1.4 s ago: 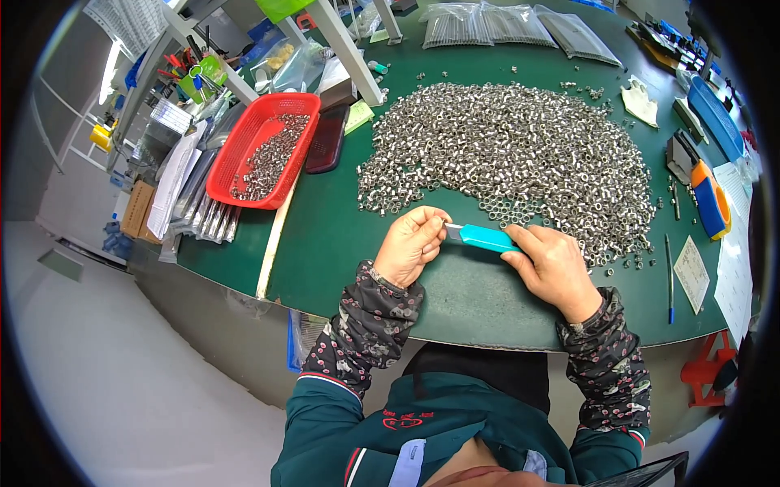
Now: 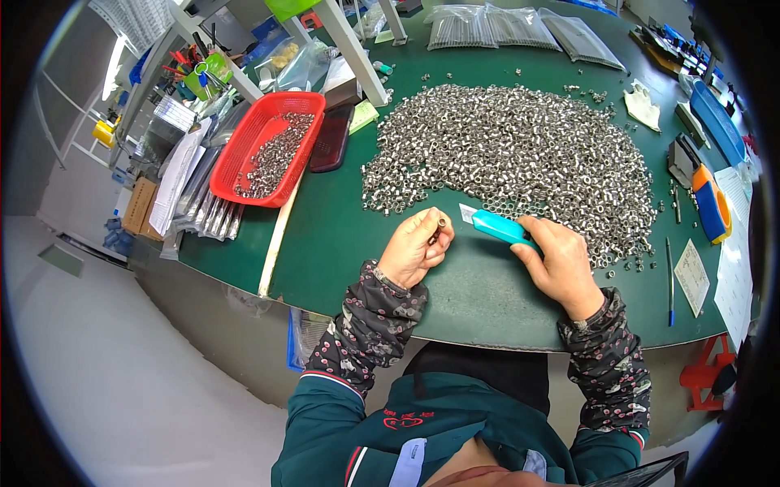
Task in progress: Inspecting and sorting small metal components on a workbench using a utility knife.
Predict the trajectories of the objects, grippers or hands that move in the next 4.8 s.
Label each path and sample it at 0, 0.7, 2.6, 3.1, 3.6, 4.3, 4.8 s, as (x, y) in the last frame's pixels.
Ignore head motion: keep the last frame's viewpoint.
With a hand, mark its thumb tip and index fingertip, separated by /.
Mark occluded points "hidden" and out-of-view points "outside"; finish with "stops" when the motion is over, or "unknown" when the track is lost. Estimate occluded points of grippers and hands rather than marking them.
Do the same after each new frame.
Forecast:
teal utility knife: (500, 226) (494, 231) (491, 237) (490, 239) (490, 240) (489, 242) (487, 247)
small metal ring: (441, 223) (446, 214) (448, 223) (448, 222) (448, 225) (446, 229) (445, 239)
left hand: (433, 210)/(446, 229) (440, 217)/(444, 207) (443, 219)/(449, 219) (443, 218)/(447, 222) (443, 218)/(447, 225) (442, 219)/(446, 230) (442, 223)/(442, 239)

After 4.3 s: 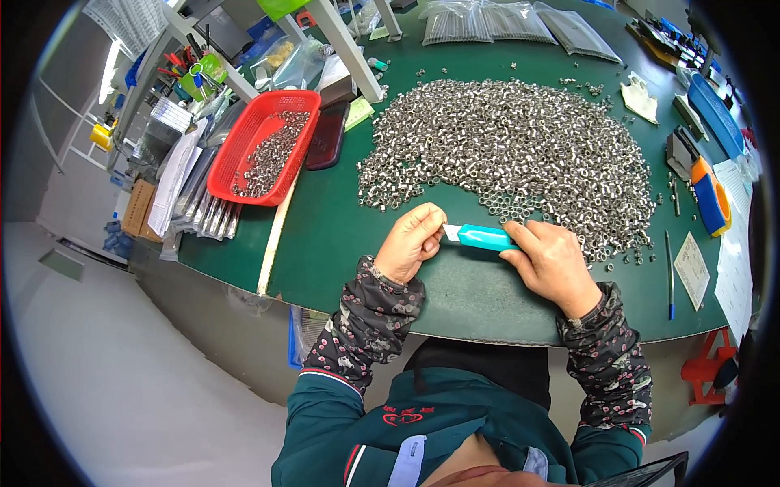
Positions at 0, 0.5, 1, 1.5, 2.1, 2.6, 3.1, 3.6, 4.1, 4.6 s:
teal utility knife: (485, 237) (484, 242) (487, 246) (492, 240) (489, 233) (485, 235) (487, 235) (488, 232) (489, 239) (490, 254)
small metal ring: (442, 225) (441, 235) (446, 249) (449, 249) (439, 216) (440, 219) (445, 225) (445, 226) (436, 210) (427, 208)
left hand: (438, 214)/(442, 225) (438, 219)/(438, 235) (447, 233)/(441, 250) (451, 237)/(446, 253) (435, 217)/(438, 208) (439, 220)/(441, 212) (439, 222)/(444, 217) (439, 223)/(446, 219) (427, 209)/(437, 208) (417, 201)/(431, 210)
right hand: (508, 255)/(515, 236) (510, 258)/(515, 237) (519, 258)/(518, 232) (529, 239)/(520, 221) (511, 251)/(513, 229) (507, 252)/(507, 234) (511, 252)/(514, 230) (515, 249)/(516, 225) (516, 254)/(519, 228) (515, 266)/(518, 247)

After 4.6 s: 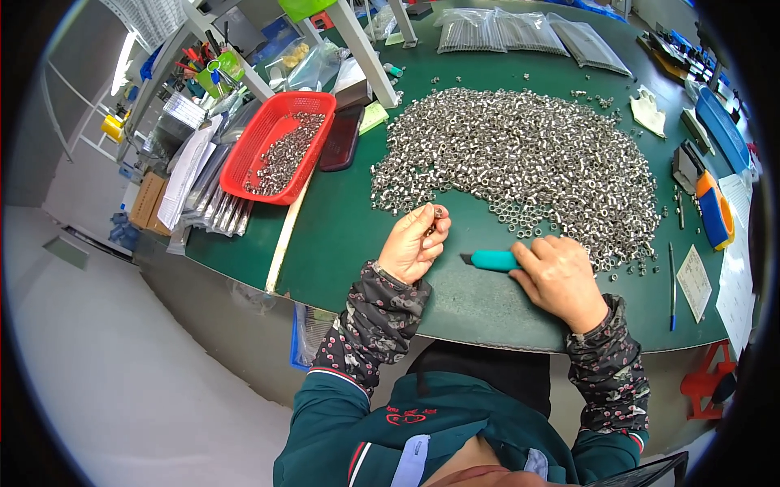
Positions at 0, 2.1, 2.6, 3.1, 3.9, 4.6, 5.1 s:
teal utility knife: (497, 261) hidden hidden (539, 203) (531, 211) (514, 232) (526, 215)
small metal ring: (438, 213) (467, 212) stops
left hand: (428, 206)/(442, 215) (458, 201)/(474, 208) (460, 204)/(470, 207) (461, 206)/(472, 205) (464, 207)/(470, 202) (470, 214)/(471, 208) (464, 210)/(468, 205)

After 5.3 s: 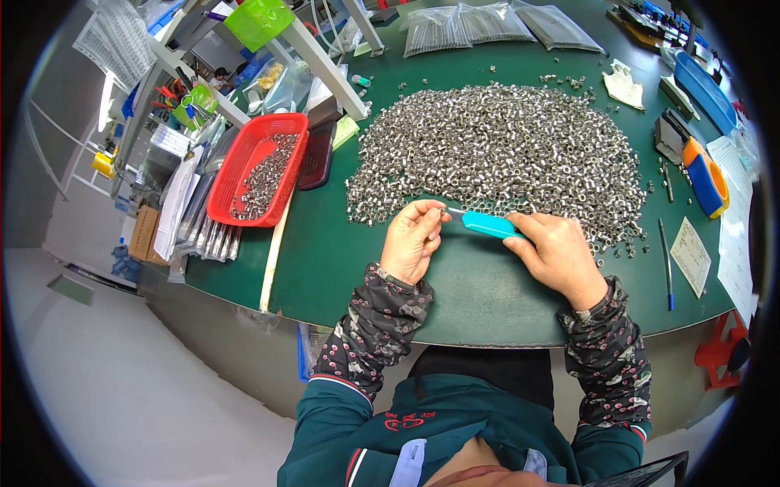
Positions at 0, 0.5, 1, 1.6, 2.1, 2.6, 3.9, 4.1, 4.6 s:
teal utility knife: (489, 224) (491, 216) (509, 192) (502, 202) (488, 223) (486, 226) (488, 216) (487, 219) (483, 229)
small metal ring: hidden hidden hidden (450, 213) (436, 211) stops
left hand: (434, 210)/(440, 206) (433, 211)/(444, 215) (479, 232)/(472, 225) (446, 214)/(445, 213) (429, 212)/(433, 205) (433, 214)/(436, 208) unknown
right hand: (511, 243)/(517, 226) (515, 238)/(519, 212) (529, 216)/(535, 191) (522, 225)/(529, 202) (510, 242)/(516, 221) (507, 244)/(511, 228) (511, 239)/(514, 214) (511, 240)/(513, 217) (503, 249)/(509, 230)

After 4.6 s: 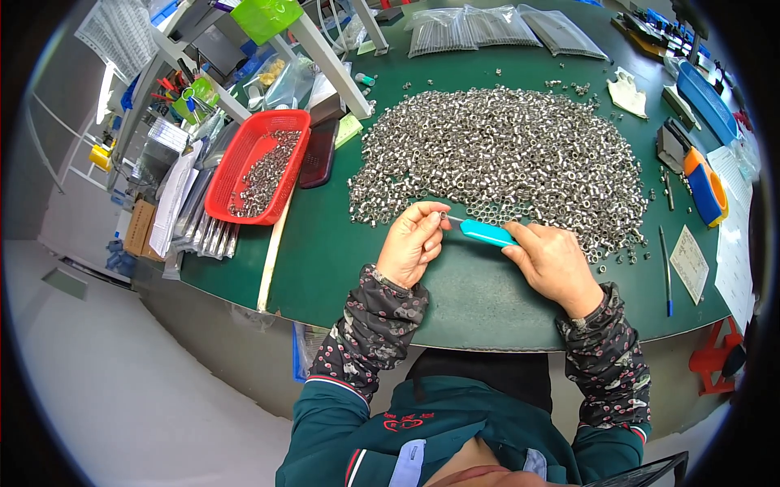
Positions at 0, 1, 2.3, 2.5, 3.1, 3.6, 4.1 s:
small metal ring: (442, 215) (445, 228) (443, 234) (444, 238) (439, 219) stops
left hand: (435, 215)/(444, 208) (438, 222)/(447, 222) (439, 219)/(442, 238) (441, 225)/(444, 242) (436, 224)/(435, 212) (442, 229)/(441, 217) (438, 224)/(441, 215)

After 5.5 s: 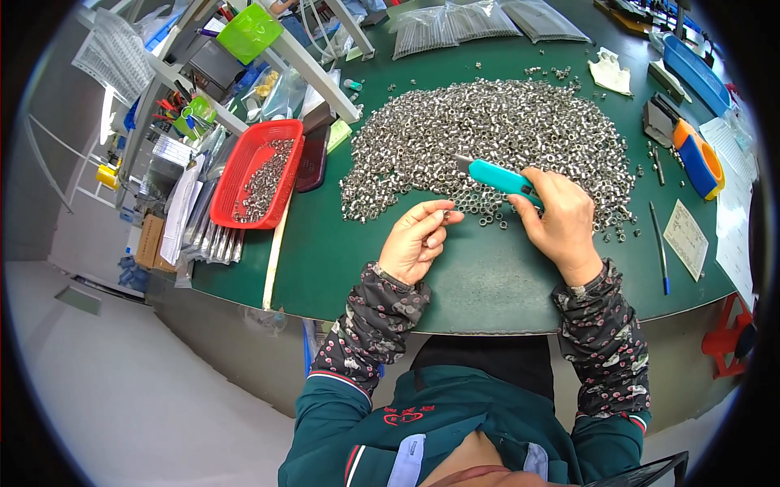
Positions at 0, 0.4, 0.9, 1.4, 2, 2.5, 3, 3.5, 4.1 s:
teal utility knife: (500, 178) (499, 178) (496, 179) (495, 181) (491, 184) (472, 214) (467, 221) stops
left hand: (438, 213)/(447, 205) (438, 213)/(449, 206) (446, 205)/(449, 210) (480, 226)/(474, 218) (477, 221)/(472, 218) (411, 206)/(416, 203) (418, 209)/(425, 206) (422, 210)/(428, 213) (419, 208)/(427, 215)
right hand: (518, 198)/(528, 178) (517, 199)/(527, 177) (517, 198)/(527, 178) (515, 202)/(526, 185) (513, 203)/(522, 183) (497, 229)/(501, 209) (493, 236)/(497, 219) stops

